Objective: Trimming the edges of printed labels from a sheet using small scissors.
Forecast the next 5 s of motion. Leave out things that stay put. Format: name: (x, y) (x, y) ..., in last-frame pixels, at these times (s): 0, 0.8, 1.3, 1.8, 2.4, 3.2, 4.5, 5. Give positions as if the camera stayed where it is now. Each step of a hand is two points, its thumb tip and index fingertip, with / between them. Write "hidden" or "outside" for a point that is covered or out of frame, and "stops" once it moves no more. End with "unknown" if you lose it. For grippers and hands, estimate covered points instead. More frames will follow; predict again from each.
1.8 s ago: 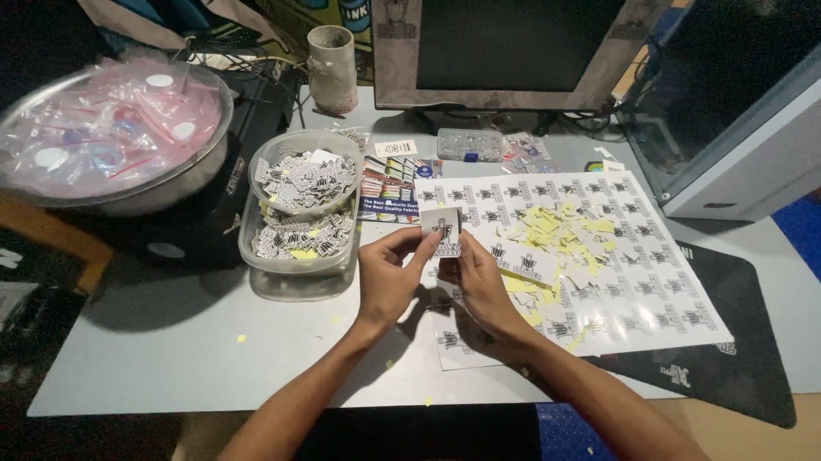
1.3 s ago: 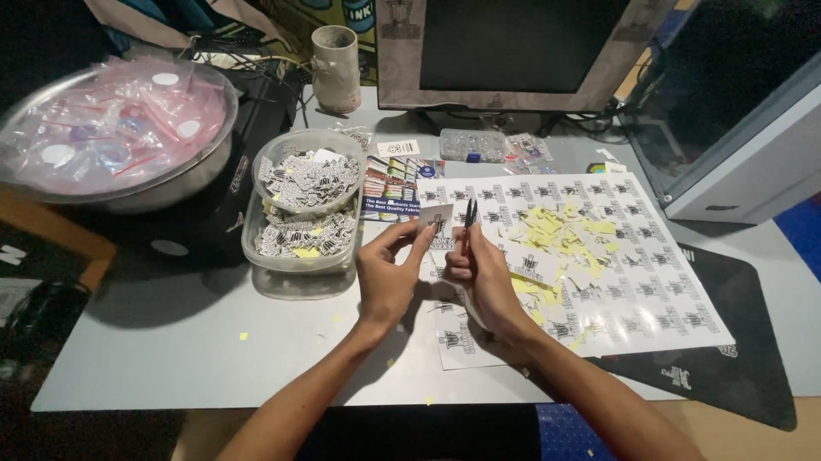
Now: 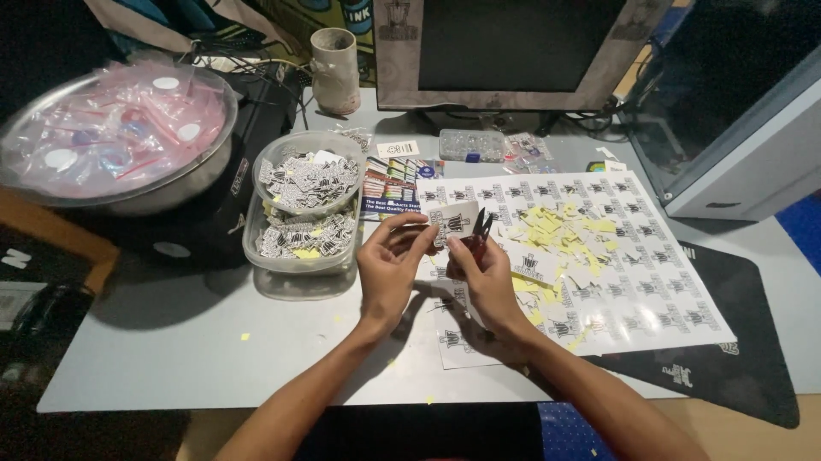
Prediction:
small printed logo label: (453, 222) (438, 204) (444, 208) stops
small black thread scissors: (480, 234) (443, 240) stops
left hand: (436, 231)/(424, 216) (419, 224)/(414, 212) (428, 226)/(418, 216) stops
right hand: (450, 240)/(448, 251) (446, 248)/(420, 266) (441, 252)/(424, 280) (443, 247)/(427, 272) stops

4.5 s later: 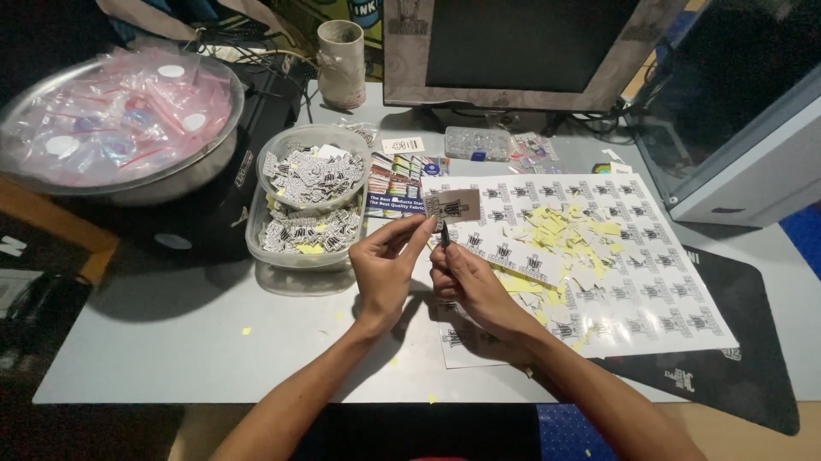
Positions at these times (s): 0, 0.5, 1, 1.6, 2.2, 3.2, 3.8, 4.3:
small printed logo label: (453, 206) (454, 207) (453, 206) (454, 207) (438, 198) (456, 234) (425, 213) (431, 215)
small black thread scissors: (445, 238) (446, 238) (445, 239) (446, 239) (448, 238) (507, 234) (447, 238) (449, 242)
left hand: (436, 225)/(425, 215) (435, 225)/(426, 215) (434, 225)/(425, 215) (436, 226)/(427, 216) (420, 218)/(411, 208) (459, 239)/(452, 221) (421, 224)/(406, 208) (429, 224)/(417, 208)
right hand: (448, 247)/(433, 271) (449, 246)/(434, 271) (448, 247)/(435, 271) (449, 247)/(436, 271) (452, 248)/(428, 262) (476, 229)/(467, 231) (452, 242)/(423, 237) (453, 247)/(424, 258)

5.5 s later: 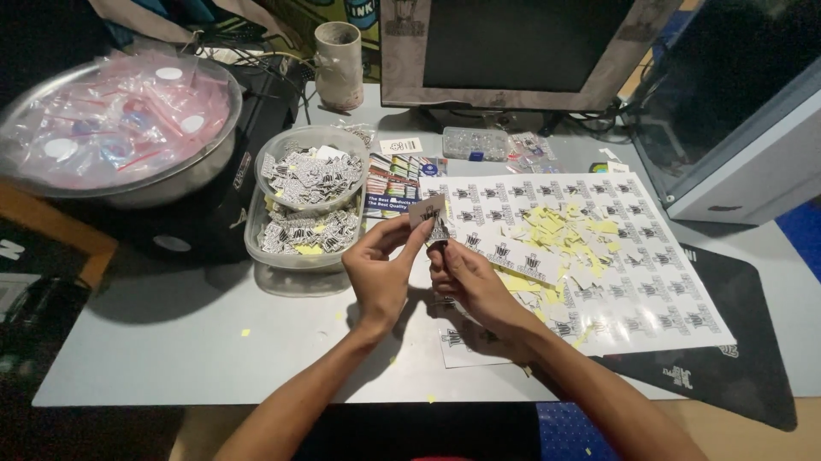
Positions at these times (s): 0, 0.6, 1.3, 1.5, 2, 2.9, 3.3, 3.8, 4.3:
right hand: (447, 245)/(430, 267) (449, 246)/(437, 267) (448, 249)/(436, 268) (447, 249)/(435, 266) (446, 251)/(434, 268) (448, 257)/(427, 245) (448, 250)/(431, 264) (451, 254)/(424, 257) (444, 253)/(420, 259)

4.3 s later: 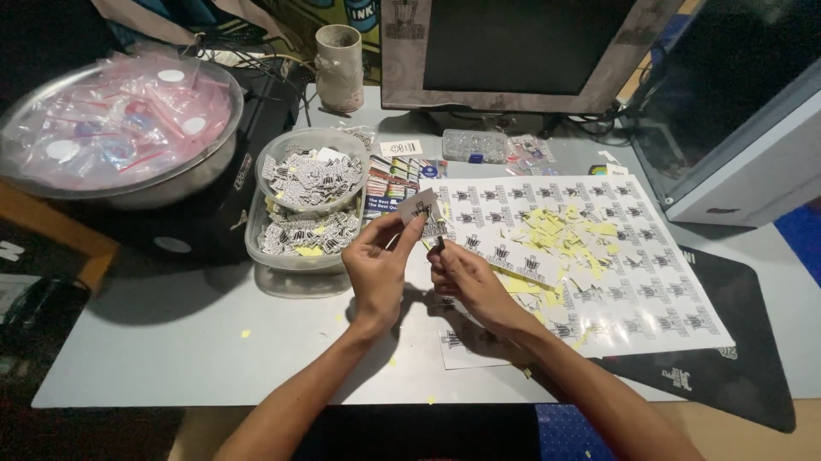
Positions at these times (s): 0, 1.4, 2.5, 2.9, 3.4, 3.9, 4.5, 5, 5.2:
small printed logo label: (423, 213) (431, 208) (435, 211) (438, 212) (438, 213) (432, 207) (451, 216) (446, 230) (435, 225)
small black thread scissors: (440, 243) (462, 230) (441, 238) (442, 239) (443, 238) (436, 241) (497, 224) (491, 237) (479, 232)
left hand: (419, 225)/(408, 215) (420, 225)/(416, 211) (425, 224)/(417, 213) (425, 225)/(417, 215) (424, 226)/(417, 215) (419, 222)/(409, 213) (448, 235)/(429, 215) (448, 240)/(437, 216) (435, 235)/(427, 207)
right hand: (445, 254)/(420, 260) (462, 235)/(434, 231) (442, 248)/(428, 270) (445, 247)/(431, 268) (445, 244)/(430, 268) (436, 251)/(419, 266) (469, 226)/(461, 230) (463, 237)/(458, 236) (465, 233)/(454, 220)

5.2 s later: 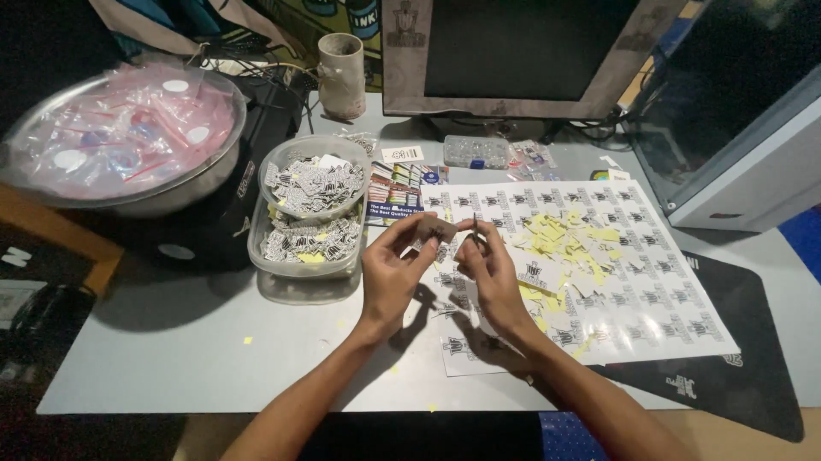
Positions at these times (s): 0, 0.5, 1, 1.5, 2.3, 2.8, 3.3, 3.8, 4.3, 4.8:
small black thread scissors: (480, 238) (452, 240) (452, 242) (453, 243) (453, 244) stops
left hand: (436, 241)/(428, 213) (432, 231)/(417, 215) (438, 236)/(421, 222) (440, 240)/(425, 226) (442, 241)/(427, 229) (440, 242)/(425, 229) (441, 242)/(426, 229) (446, 239)/(427, 209) (438, 238)/(433, 224) (438, 237)/(431, 225)
right hand: (466, 239)/(456, 226) (457, 249)/(426, 243) (456, 250)/(424, 253) (455, 256)/(425, 258) (455, 256)/(423, 255) (455, 257)/(426, 259) (455, 258)/(429, 261) (456, 259)/(426, 258) (460, 262)/(433, 261) (461, 261)/(434, 262)

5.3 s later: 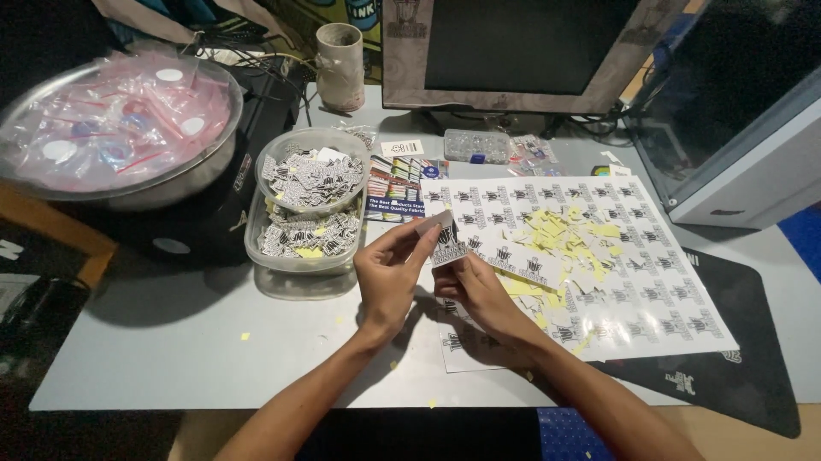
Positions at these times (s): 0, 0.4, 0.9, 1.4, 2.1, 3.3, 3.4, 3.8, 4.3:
small printed logo label: (445, 238) (438, 236) (438, 237) (442, 239) (447, 246) (446, 226) (437, 218) (426, 213) (419, 210)
small black thread scissors: (458, 245) (455, 242) (453, 241) (456, 239) (483, 228) (492, 233) (500, 229) (464, 236) (440, 244)
left hand: (437, 234)/(429, 218) (438, 234)/(421, 205) (436, 234)/(418, 203) (442, 238)/(421, 203) (449, 243)/(421, 206) (445, 231)/(446, 237) (431, 227)/(432, 232) (423, 222)/(419, 218) (418, 219)/(411, 214)
right hand: (461, 260)/(437, 256) (456, 257)/(433, 241) (457, 252)/(427, 241) (458, 246)/(425, 241) (472, 232)/(455, 234) (468, 235)/(461, 233) (474, 232)/(463, 230) (453, 238)/(437, 245) (446, 252)/(414, 259)

